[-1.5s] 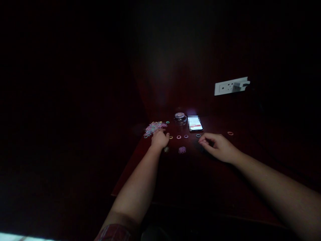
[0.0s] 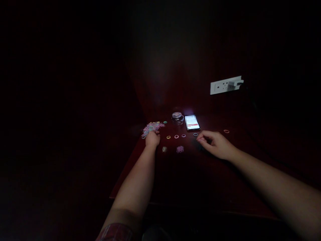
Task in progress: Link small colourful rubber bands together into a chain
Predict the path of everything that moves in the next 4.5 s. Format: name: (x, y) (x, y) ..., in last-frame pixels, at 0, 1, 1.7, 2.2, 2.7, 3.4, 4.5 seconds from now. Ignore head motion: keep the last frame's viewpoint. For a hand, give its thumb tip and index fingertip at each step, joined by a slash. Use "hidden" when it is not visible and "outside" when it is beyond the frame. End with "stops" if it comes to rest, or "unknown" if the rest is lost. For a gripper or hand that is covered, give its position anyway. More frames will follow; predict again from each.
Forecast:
left hand: (160, 135)/(159, 133) (192, 138)/(193, 133) (191, 139)/(195, 132) (192, 139)/(194, 132) (192, 138)/(193, 133) (192, 139)/(192, 136) (193, 139)/(193, 136)

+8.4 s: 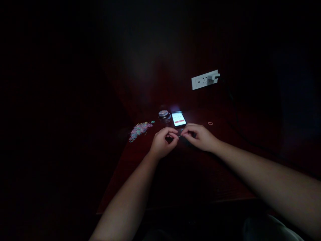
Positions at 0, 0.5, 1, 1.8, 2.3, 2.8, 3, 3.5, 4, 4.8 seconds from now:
left hand: (177, 138)/(177, 133) (177, 138)/(177, 133) (179, 138)/(179, 135) (179, 139)/(180, 137) (178, 139)/(179, 139) stops

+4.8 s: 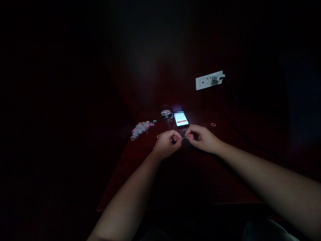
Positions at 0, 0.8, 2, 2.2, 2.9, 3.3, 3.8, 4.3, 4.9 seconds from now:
left hand: (181, 140)/(181, 140) (184, 141)/(184, 139) (182, 138)/(182, 139) (181, 137)/(182, 139) (181, 137)/(182, 139) (181, 138)/(182, 134) (183, 139)/(183, 138) (184, 140)/(185, 139) (174, 134)/(174, 134)

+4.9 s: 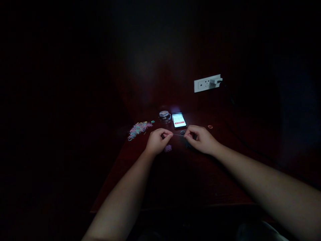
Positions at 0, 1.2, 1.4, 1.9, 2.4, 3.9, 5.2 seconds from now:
small pale yellow rubber band: (179, 135) (181, 138) (182, 137) (181, 138) (182, 137) (181, 137) (153, 148)
left hand: (172, 135)/(172, 135) (178, 139)/(178, 138) (179, 139)/(178, 138) (178, 139)/(178, 138) (178, 138)/(178, 137) (178, 139)/(178, 139) (152, 147)/(154, 145)

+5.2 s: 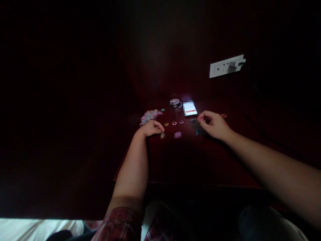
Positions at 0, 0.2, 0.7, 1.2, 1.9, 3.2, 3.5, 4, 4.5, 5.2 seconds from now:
small pastel rubber band: hidden hidden hidden hidden hidden hidden hidden (180, 120) (191, 125) (191, 127)
left hand: (162, 133)/(164, 132) (161, 133)/(164, 132) (158, 130)/(159, 129) (165, 132)/(162, 133) (162, 130)/(158, 133) (156, 125)/(153, 123) (158, 125)/(156, 123) (177, 120)/(176, 120) (188, 125)/(186, 124) (190, 128)/(188, 127)
right hand: (198, 122)/(199, 122) (198, 122)/(199, 122) (197, 122)/(197, 123) (197, 122)/(197, 123) (196, 124)/(197, 125) (196, 125)/(196, 125) (196, 124)/(196, 125) (195, 125)/(194, 122) (193, 127)/(192, 127) (194, 128)/(192, 126)

